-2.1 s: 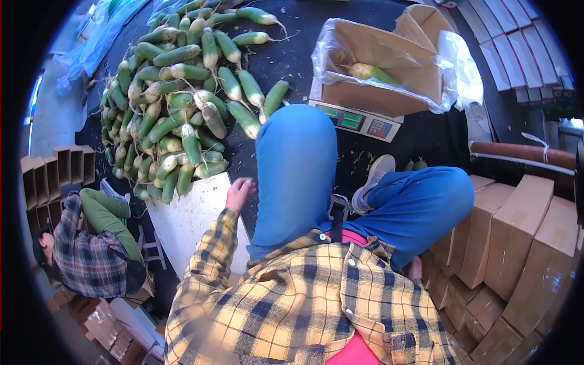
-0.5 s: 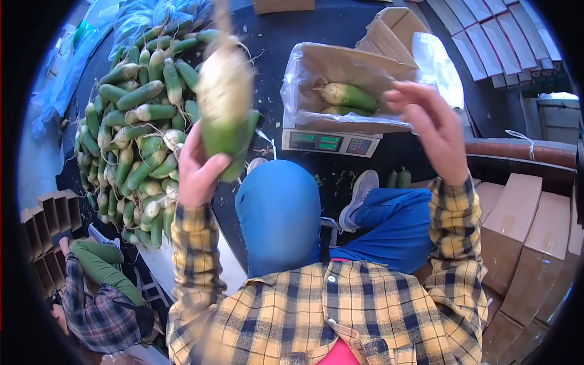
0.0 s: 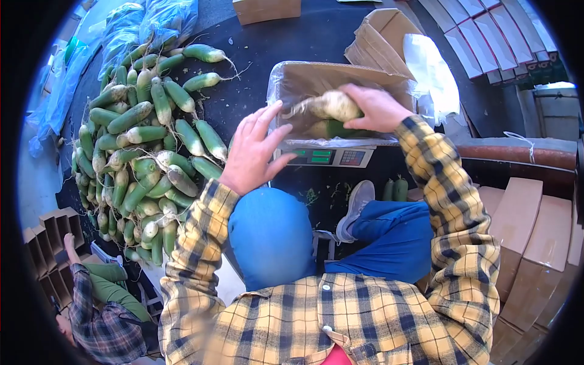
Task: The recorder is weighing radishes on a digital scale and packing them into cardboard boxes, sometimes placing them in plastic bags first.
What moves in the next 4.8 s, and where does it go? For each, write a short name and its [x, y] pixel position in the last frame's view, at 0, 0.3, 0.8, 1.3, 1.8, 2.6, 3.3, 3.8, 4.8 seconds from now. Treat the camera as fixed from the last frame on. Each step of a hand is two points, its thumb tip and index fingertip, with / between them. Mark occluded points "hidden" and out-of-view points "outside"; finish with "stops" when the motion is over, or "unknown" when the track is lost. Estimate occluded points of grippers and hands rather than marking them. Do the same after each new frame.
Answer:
long green radish: [208, 169] [208, 169] [208, 169] [213, 172] [217, 176] [310, 118] [336, 102] [334, 98] [337, 106]
left hand: [290, 154]/[289, 123] [286, 155]/[296, 128] [231, 190]/[225, 186] [232, 181]/[218, 187] [222, 178]/[228, 182] [283, 149]/[278, 106] [331, 100]/[338, 89] [304, 96]/[303, 88] [311, 132]/[301, 127]
right hand: [347, 124]/[342, 90] [351, 135]/[342, 114] [388, 206]/[370, 185] [365, 199]/[357, 184] [367, 198]/[362, 183] [381, 152]/[382, 140] [376, 152]/[374, 140] [375, 155]/[376, 143] [372, 159]/[372, 145]

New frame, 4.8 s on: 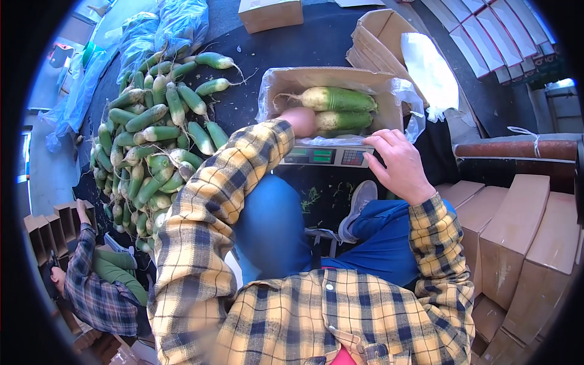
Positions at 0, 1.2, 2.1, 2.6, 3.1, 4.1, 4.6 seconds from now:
stubby dirty radish with long root: [189, 177] [189, 177] [189, 177] [189, 177] [189, 177] [189, 181] [215, 176]
left hand: [315, 131]/[306, 126] [298, 110]/[301, 101] [301, 80]/[308, 70] [241, 192]/[241, 183] [244, 201]/[234, 188] [182, 166]/[177, 165] [222, 182]/[212, 176]
right hand: [370, 155]/[371, 141] [371, 153]/[372, 140] [373, 152]/[374, 139] [371, 144]/[369, 132] [313, 207]/[295, 186] [237, 254]/[222, 254] [241, 255]/[226, 254]

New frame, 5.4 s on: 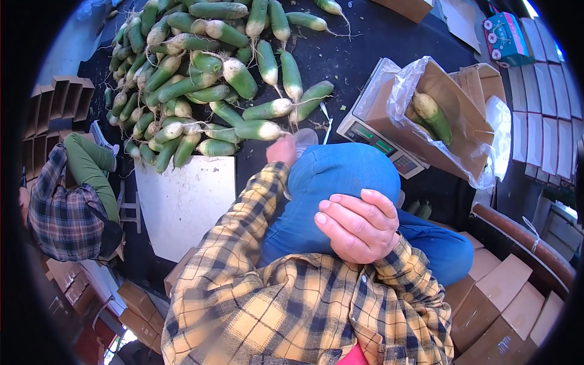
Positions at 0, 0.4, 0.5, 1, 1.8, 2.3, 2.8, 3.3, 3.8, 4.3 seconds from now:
stubby dirty radish with long root: [259, 130] [284, 122] [293, 111] [465, 105] [422, 110] [412, 105] stops
left hand: [297, 141]/[291, 142] [255, 114]/[262, 127] [251, 101]/[259, 117] outside/[396, 40] [422, 98]/[414, 94] [414, 83]/[411, 79] [426, 61]/[419, 43] [428, 102]/[423, 87] [355, 74]/[348, 59] [277, 91]/[255, 64]
right hand: [333, 225]/[323, 215] [338, 221]/[327, 214] [344, 222]/[330, 217] [493, 176]/[494, 166] [465, 167]/[469, 161] [463, 167]/[466, 163] [462, 166]/[466, 162] [470, 163]/[473, 159] [496, 166]/[498, 159] [495, 165]/[497, 159]

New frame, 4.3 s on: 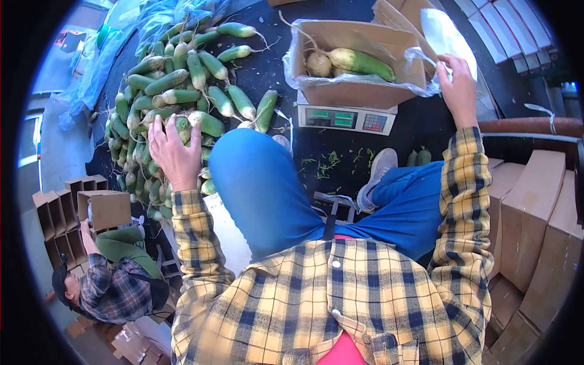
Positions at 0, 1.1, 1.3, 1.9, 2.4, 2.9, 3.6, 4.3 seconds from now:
small green radish with white tip: [237, 135] [237, 135] [237, 135] [239, 138] [230, 152] [230, 152] hidden hidden
long green radish: [242, 102] [242, 102] [242, 102] [242, 102] [248, 121] [249, 125] [310, 115] [391, 6]
left hand: [198, 123]/[176, 114] [240, 150]/[237, 151] [260, 147]/[256, 150] [265, 139]/[263, 142] [255, 130]/[242, 133] [247, 135]/[249, 134] [258, 146]/[280, 90] [365, 53]/[344, 5]
right hand: [442, 63]/[442, 55] [441, 69]/[447, 56] [439, 69]/[444, 55] [443, 72]/[448, 62] [438, 69]/[443, 58] [441, 54]/[443, 42] [370, 122]/[361, 98] [398, 108]/[383, 68]

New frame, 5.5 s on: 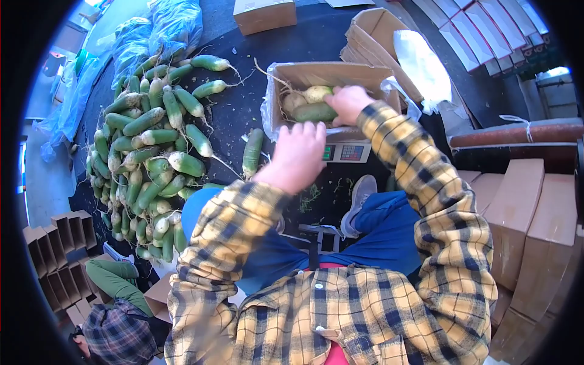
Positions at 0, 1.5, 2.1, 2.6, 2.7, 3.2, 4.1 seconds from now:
long green radish: [321, 111] [324, 109] [333, 110] [333, 110] [333, 110] hidden hidden
left hand: [321, 159]/[320, 121] [277, 99]/[271, 103] [261, 82]/[256, 88] [265, 85]/[258, 75] [266, 86]/[260, 80] [364, 81]/[359, 78] [314, 96]/[302, 94]
right hand: [338, 113]/[336, 100] [343, 106]/[334, 98] [374, 78]/[384, 53] [388, 74]/[381, 84] [379, 74]/[370, 81] [366, 60]/[340, 70] [357, 105]/[366, 102]

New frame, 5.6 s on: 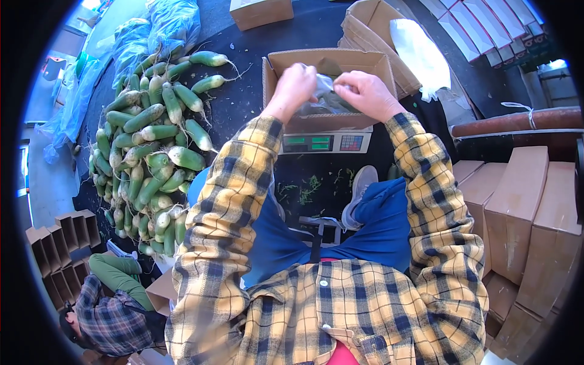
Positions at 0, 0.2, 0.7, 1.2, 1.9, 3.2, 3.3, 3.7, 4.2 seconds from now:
open cardboard box: [328, 91] [328, 91] [328, 91] [328, 91] [328, 91] [295, 93] [250, 106] [164, 204] [215, 267]
clear plastic bag: [326, 93] [320, 94] [324, 96] [322, 97] [322, 97] [290, 96] [248, 110] [174, 207] [215, 262]
left hand: [313, 67]/[313, 77] [287, 67]/[293, 68] [316, 89]/[304, 91] [313, 68]/[299, 57] [217, 162]/[235, 157] [228, 106]/[224, 111] [181, 129]/[181, 133] [138, 241]/[139, 239] [191, 286]/[185, 288]
right hand: [339, 85]/[339, 86] [346, 103]/[359, 106] [335, 96]/[336, 89] [356, 72]/[356, 67] [381, 63]/[386, 63] [362, 71]/[371, 76] [332, 70]/[343, 74] [208, 173]/[220, 166] [233, 237]/[238, 235]

